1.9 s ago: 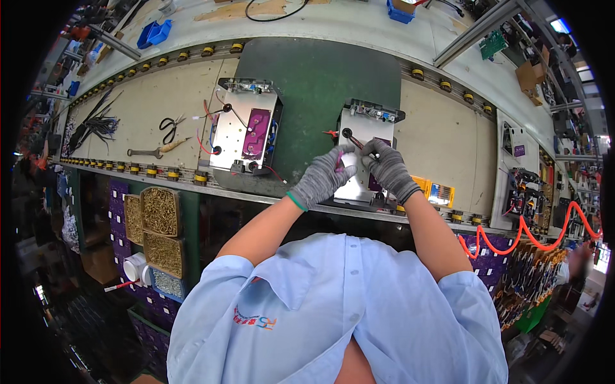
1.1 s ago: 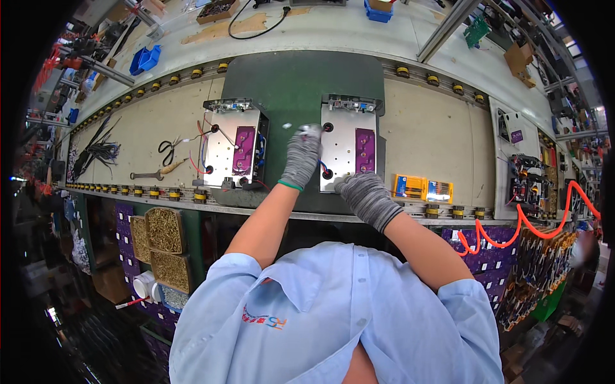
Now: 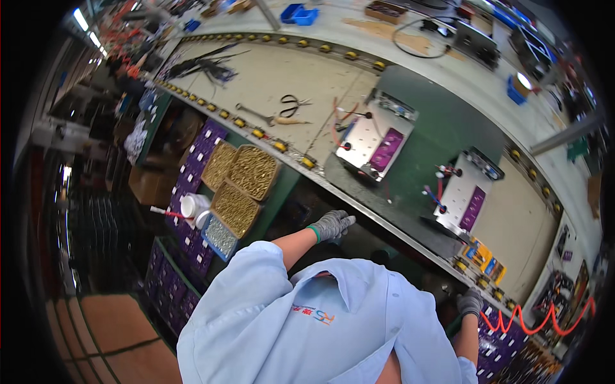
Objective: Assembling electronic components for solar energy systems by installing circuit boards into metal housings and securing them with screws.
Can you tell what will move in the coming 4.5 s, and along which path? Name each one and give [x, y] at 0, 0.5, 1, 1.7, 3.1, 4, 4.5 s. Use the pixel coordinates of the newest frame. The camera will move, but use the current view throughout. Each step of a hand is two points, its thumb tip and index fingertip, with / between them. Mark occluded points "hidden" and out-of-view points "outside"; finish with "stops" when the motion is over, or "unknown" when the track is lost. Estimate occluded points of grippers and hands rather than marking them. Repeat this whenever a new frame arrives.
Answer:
pneumatic screwdriver with orange coiled hose: hidden hidden [373, 244] [360, 253] [344, 234] [392, 268] [427, 303]
left hand: [354, 218]/[349, 223] [240, 196]/[238, 197] [232, 167]/[224, 172] [233, 168]/[230, 164] [308, 153]/[319, 158] [394, 185]/[390, 194] [478, 224]/[473, 211]
right hand: [460, 296]/[469, 292] [473, 304]/[481, 299] [381, 264]/[387, 250] [366, 272]/[371, 260] [330, 259]/[342, 251] [381, 295]/[381, 277] [410, 316]/[423, 306]

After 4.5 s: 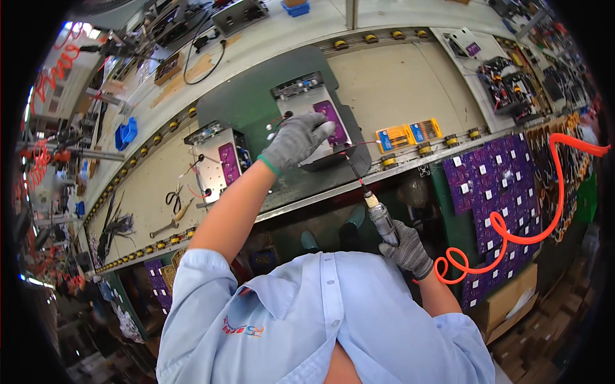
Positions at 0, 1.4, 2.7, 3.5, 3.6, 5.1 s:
pneumatic screwdriver with orange coiled hose: [382, 222] [370, 211] [375, 205] [375, 220] [374, 222] [322, 251]
left hand: [333, 128]/[324, 125] [353, 136]/[336, 129] [360, 130]/[342, 126] [316, 162]/[313, 175] [300, 161]/[307, 174] [285, 176]/[293, 184]
right hand: [380, 247]/[384, 227] [369, 232]/[375, 220] [373, 228]/[380, 215] [372, 240]/[381, 225] [369, 244]/[378, 229] [320, 277]/[326, 263]

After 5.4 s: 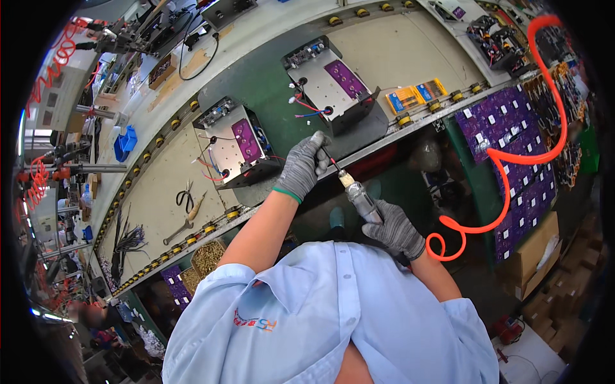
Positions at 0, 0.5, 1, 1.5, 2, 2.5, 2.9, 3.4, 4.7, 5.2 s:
pneumatic screwdriver with orange coiled hose: [362, 203] [366, 195] [368, 194] [364, 185] [366, 182] [368, 201] [337, 222] [308, 230] [293, 236] [301, 233]
left hand: [320, 134]/[328, 144] [318, 125]/[324, 134] [323, 129]/[332, 135] [322, 117]/[317, 123] [323, 116]/[318, 122] [260, 197]/[251, 203] [270, 178]/[264, 178] [247, 208]/[253, 196] [233, 193]/[244, 198] [243, 188]/[250, 197]
right hand: [366, 230]/[369, 212] [371, 221]/[378, 208] [371, 221]/[374, 211] [367, 210]/[369, 198] [367, 205]/[370, 194] [367, 221]/[368, 215] [341, 249]/[346, 232] [316, 257]/[319, 237] [301, 262]/[305, 241] [308, 260]/[313, 240]

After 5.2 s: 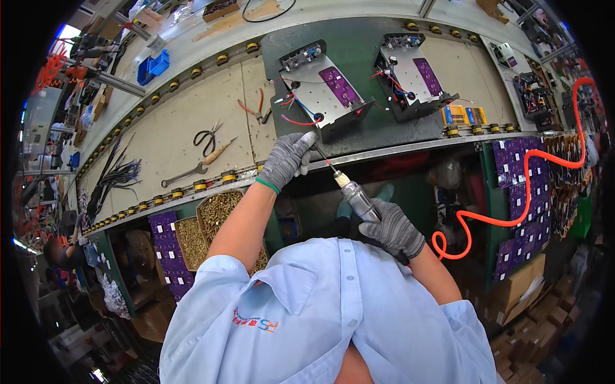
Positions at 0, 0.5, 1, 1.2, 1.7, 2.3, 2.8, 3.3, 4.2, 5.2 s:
left hand: [310, 135]/[312, 148] [313, 129]/[322, 139] [309, 125]/[316, 137] [314, 127]/[318, 141] [309, 129]/[314, 143] [318, 140]/[324, 148] [311, 137]/[320, 143] [313, 137]/[322, 141] [315, 136]/[322, 143] [320, 119]/[314, 128]
right hand: [362, 230]/[366, 212] [364, 226]/[364, 209] [364, 225]/[360, 212] [364, 226]/[363, 209] [356, 225]/[362, 212] [362, 227]/[365, 209] [367, 231]/[367, 212] [367, 229]/[367, 211] [362, 229]/[366, 212] [355, 218]/[361, 203]

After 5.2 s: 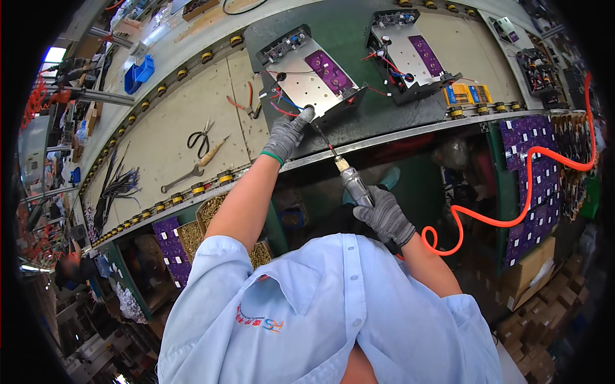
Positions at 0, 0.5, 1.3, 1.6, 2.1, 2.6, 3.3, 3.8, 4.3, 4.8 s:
pneumatic screwdriver with orange coiled hose: [357, 187] [359, 193] [411, 188] [416, 184] [417, 181] [416, 178] [388, 159] [388, 156] [394, 152] [383, 187]
left hand: [312, 110]/[307, 119] [286, 140]/[294, 136] [323, 133]/[330, 129] [329, 122]/[340, 132] [342, 125]/[354, 134] [363, 113]/[362, 120] [343, 105]/[344, 86] [343, 103]/[344, 83] [378, 122]/[384, 91] [376, 199]/[369, 186]
right hand: [356, 213]/[362, 196] [361, 219]/[364, 207] [418, 219]/[417, 198] [429, 213]/[425, 195] [431, 207]/[428, 191] [427, 205]/[421, 194] [391, 185]/[391, 172] [391, 180]/[393, 168] [398, 177]/[398, 166] [397, 202]/[389, 176]

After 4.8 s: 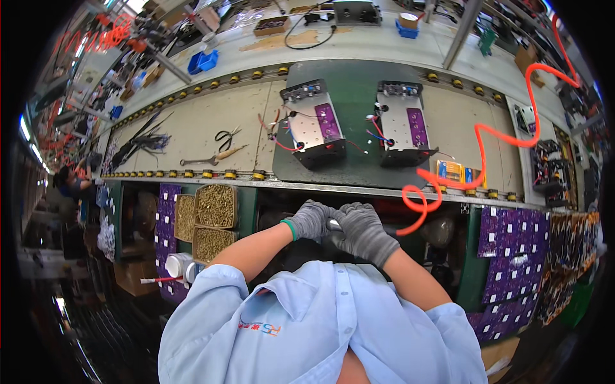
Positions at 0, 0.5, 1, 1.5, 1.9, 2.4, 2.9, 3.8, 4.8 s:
pneumatic screwdriver with orange coiled hose: [336, 225] [311, 191] [241, 216] [268, 195] [306, 172] [340, 134] [349, 87] [317, 74] [297, 83]
left hand: [330, 234]/[329, 222] [304, 226]/[307, 199] [221, 263]/[214, 253] [229, 275]/[228, 271] [215, 281]/[218, 280] [206, 224]/[216, 224] [290, 139]/[303, 150] [312, 154]/[304, 169] [285, 166]/[295, 163]
right hand: [340, 239]/[340, 216] [268, 214]/[271, 191] [234, 230]/[232, 219] [259, 210]/[258, 198] [291, 188]/[290, 173] [324, 155]/[324, 136] [350, 84]/[356, 59] [300, 82]/[300, 72] [284, 99]/[282, 89]

